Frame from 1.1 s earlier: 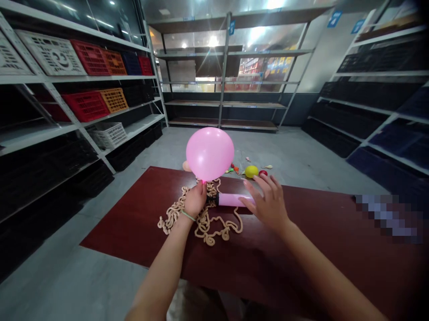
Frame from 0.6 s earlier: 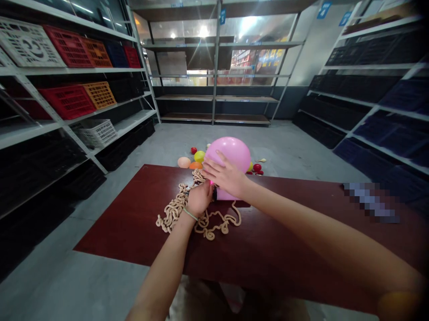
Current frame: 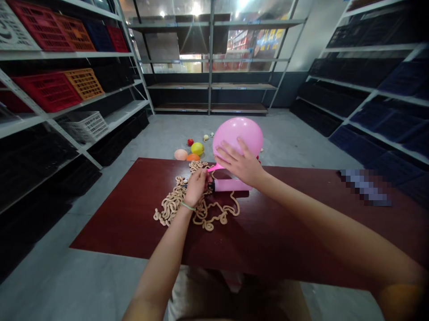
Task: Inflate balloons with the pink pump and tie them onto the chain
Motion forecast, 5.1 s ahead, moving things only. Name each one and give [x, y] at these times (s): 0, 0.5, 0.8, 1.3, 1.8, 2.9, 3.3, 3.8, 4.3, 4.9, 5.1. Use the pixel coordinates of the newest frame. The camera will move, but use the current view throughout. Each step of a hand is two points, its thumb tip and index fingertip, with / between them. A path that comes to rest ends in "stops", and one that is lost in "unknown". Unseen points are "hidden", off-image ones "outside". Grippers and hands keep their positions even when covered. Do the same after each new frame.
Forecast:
pink balloon: [238, 144] [235, 159] [229, 159] [235, 163] [232, 164] [217, 156] [218, 155] [191, 134] [188, 136] [223, 165] [223, 166]
left hand: [207, 169]/[209, 179] [215, 174]/[215, 178] [214, 173]/[213, 177] [214, 174]/[213, 178] [214, 174]/[214, 177] [203, 168]/[204, 169] [197, 167]/[199, 169] [196, 165]/[199, 167] [192, 165]/[194, 168] [204, 170]/[206, 171] [204, 169]/[205, 169]
right hand: [227, 166]/[211, 160] [240, 186]/[223, 184] [239, 199]/[229, 199] [241, 184]/[240, 187] [241, 156]/[238, 157] [207, 156]/[201, 157] [215, 163]/[214, 166] [208, 165]/[206, 166] unknown

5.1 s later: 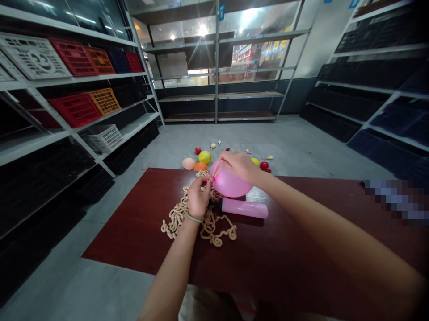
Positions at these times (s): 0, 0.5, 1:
pink balloon: [231, 177] [236, 183] [251, 189]
left hand: [212, 180]/[213, 179] [222, 172]/[221, 179] [234, 178]/[227, 185]
right hand: [223, 160]/[221, 162] [234, 152]/[231, 156] [249, 159]/[241, 162]

